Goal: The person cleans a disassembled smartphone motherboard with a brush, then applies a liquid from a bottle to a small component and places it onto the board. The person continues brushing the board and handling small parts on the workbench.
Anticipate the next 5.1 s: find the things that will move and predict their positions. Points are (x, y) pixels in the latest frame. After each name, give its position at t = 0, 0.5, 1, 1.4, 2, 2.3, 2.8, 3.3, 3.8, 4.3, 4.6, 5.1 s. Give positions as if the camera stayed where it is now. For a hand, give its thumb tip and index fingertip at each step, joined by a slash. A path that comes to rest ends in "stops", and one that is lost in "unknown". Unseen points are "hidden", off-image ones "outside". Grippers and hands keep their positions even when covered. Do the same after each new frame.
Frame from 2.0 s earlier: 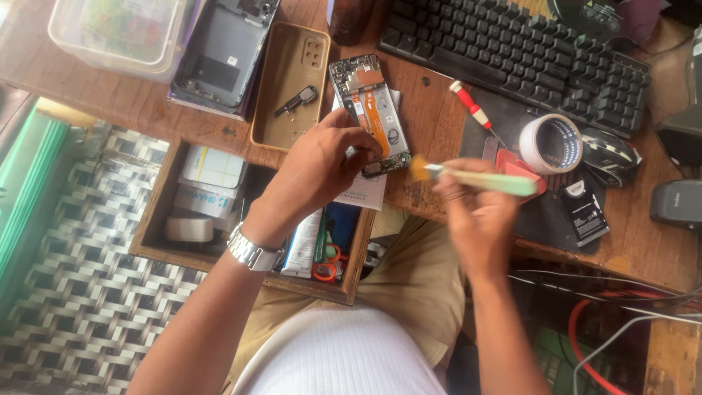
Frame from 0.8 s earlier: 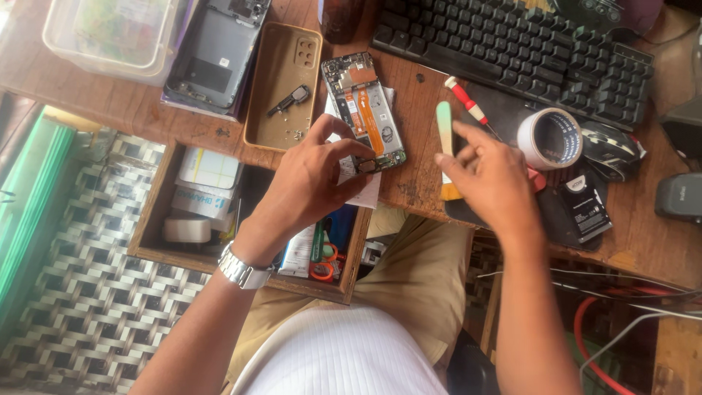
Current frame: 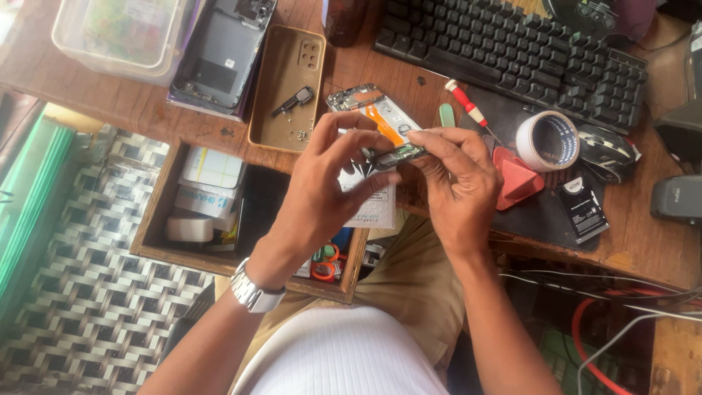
paintbrush with green-tipped handle: (448, 118) (448, 118) (442, 151) (553, 154) (459, 197) (475, 181) (463, 187) (518, 172) (455, 208) (475, 205) (471, 205) (480, 181)
left hand: (393, 180)/(384, 144) (385, 151)/(371, 130) (398, 152)/(387, 130) (397, 154)/(404, 127) (393, 153)/(409, 133) (390, 154)/(408, 136) (387, 152)/(403, 137) (392, 152)/(406, 134) (392, 153)/(407, 135) (394, 157)/(411, 139) stops
right hand: (412, 152)/(413, 131) (402, 144)/(414, 114) (437, 168)/(454, 138) (519, 161)/(527, 153) (452, 182)/(476, 172) (449, 182)/(471, 169) (455, 183)/(475, 175) (502, 173)/(523, 158) (421, 174)/(434, 160) (429, 167)/(443, 155) (426, 166)/(438, 153) (430, 167)/(432, 154)

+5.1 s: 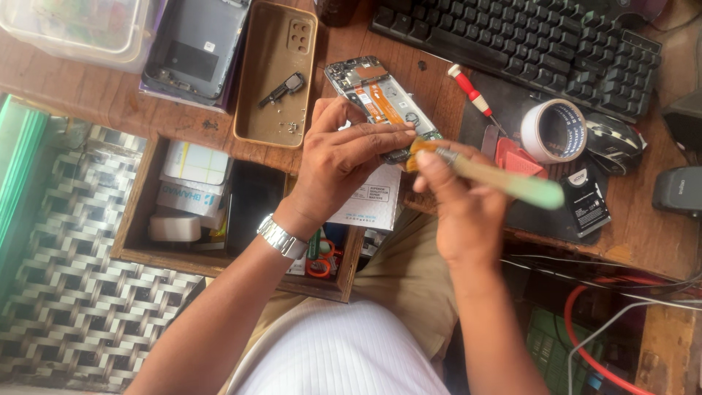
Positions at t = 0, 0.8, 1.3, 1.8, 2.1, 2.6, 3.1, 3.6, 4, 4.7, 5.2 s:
paintbrush with green-tipped handle: (483, 174) (479, 172) (463, 196) (486, 191) (483, 171) (480, 192) (510, 175) (471, 198) (473, 205) (472, 197) (474, 188)
right hand: (430, 159)/(432, 145) (434, 156)/(439, 140) (422, 157)/(436, 142) (435, 155)/(446, 141) (427, 151)/(432, 137) (427, 155)/(439, 141) (463, 154)/(469, 136) (431, 165)/(451, 155) (432, 164)/(454, 154) (424, 163)/(446, 150) (424, 161)/(441, 147)

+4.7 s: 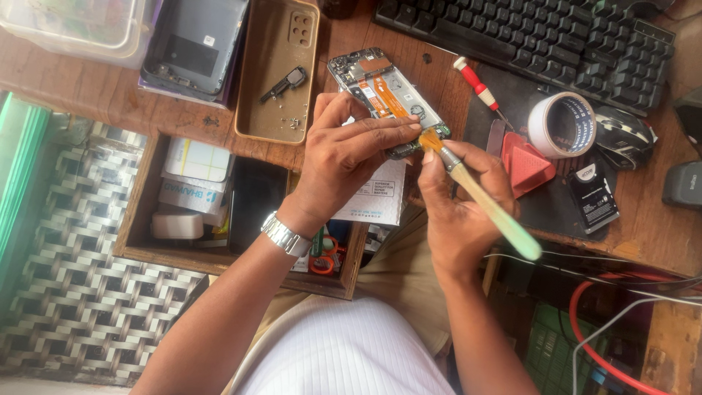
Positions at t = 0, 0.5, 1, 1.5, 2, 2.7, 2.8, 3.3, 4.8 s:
paintbrush with green-tipped handle: (477, 193) (480, 184) (477, 190) (482, 176) (498, 183) (479, 207) (464, 204) (467, 195) (443, 133)
left hand: (400, 148)/(416, 128) (397, 146)/(411, 133) (399, 146)/(415, 128) (395, 146)/(413, 127) (399, 147)/(417, 128) (401, 147)/(417, 129) (401, 149)/(416, 130) (400, 149)/(415, 131) (368, 166)/(377, 138)
right hand: (429, 159)/(451, 146) (429, 157)/(447, 142) (434, 154)/(449, 146) (433, 156)/(449, 141) (451, 156)/(468, 144) (441, 158)/(460, 153) (431, 160)/(451, 153) (437, 155)/(457, 148) (432, 203)/(441, 193)

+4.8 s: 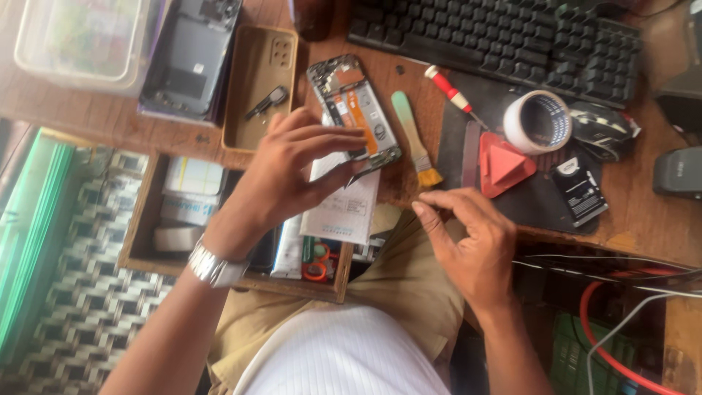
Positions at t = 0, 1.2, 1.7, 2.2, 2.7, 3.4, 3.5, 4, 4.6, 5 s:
thin metal pin: hidden hidden hidden (385, 188) (385, 168) stops
left hand: (354, 173)/(361, 146) (311, 221)/(323, 199) (348, 190)/(350, 149) (359, 182)/(366, 156) (362, 178)/(365, 154) (368, 181)/(370, 157) stops
right hand: (418, 205)/(427, 195) (467, 114)/(470, 108) (475, 107)/(481, 106) (396, 192)/(392, 179) (393, 179)/(392, 165) (400, 178)/(404, 172) (397, 183)/(401, 175) (392, 186)/(396, 180) stops

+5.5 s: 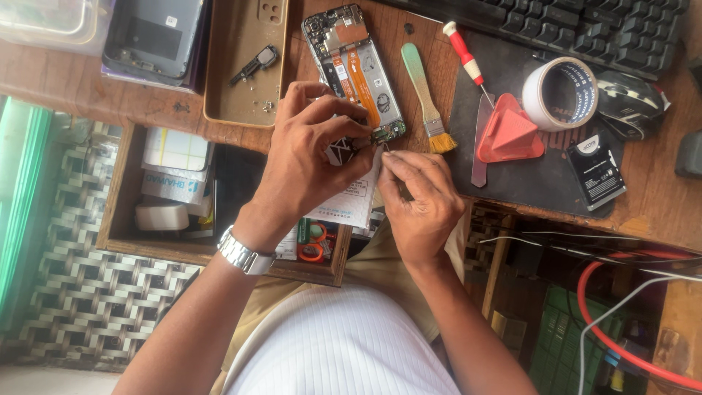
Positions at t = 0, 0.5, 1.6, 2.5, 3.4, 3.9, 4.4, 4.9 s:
brown bottle: outside outside outside outside outside (432, 160) (433, 220) (421, 210)
yellow bottle cap: hidden hidden hidden hidden outside (511, 115) (499, 205) (492, 197)
left hand: (366, 153)/(365, 136) (366, 153)/(365, 137) (364, 153)/(363, 138) (383, 147)/(382, 115) (316, 112)/(324, 103) (412, 230)/(438, 219) (411, 268)/(424, 274) (395, 259)/(409, 263)
right hand: (388, 164)/(389, 153) (392, 162)/(394, 152) (389, 165)/(389, 153) (409, 153)/(410, 141) outside (481, 165)/(498, 94) (503, 247)/(487, 215) (523, 212)/(493, 200)

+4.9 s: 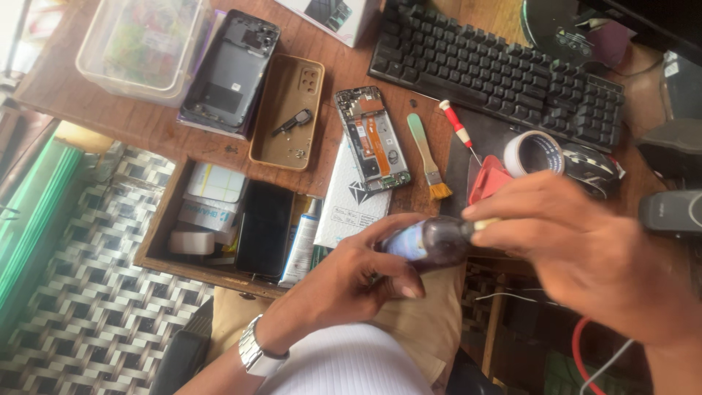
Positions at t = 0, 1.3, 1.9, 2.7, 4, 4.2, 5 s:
brown bottle: (423, 244) (503, 212) (514, 199) (518, 186) (358, 57) (357, 59) (351, 65)
yellow bottle cap: (483, 228) (457, 152) (457, 152) (457, 152) hidden hidden hidden
thin metal pin: hidden (427, 236) (438, 235) (441, 225) hidden hidden (399, 193)
left hand: (399, 292)/(412, 294) (420, 244)/(430, 243) (430, 241)/(437, 227) (430, 232)/(439, 222) (374, 195)/(386, 176) (382, 202)/(392, 183) (390, 205)/(395, 189)
right hand: (508, 244)/(484, 230) (484, 238)/(523, 184) (491, 214)/(485, 198) (496, 205)/(481, 192) (347, 54)/(371, 31) unknown

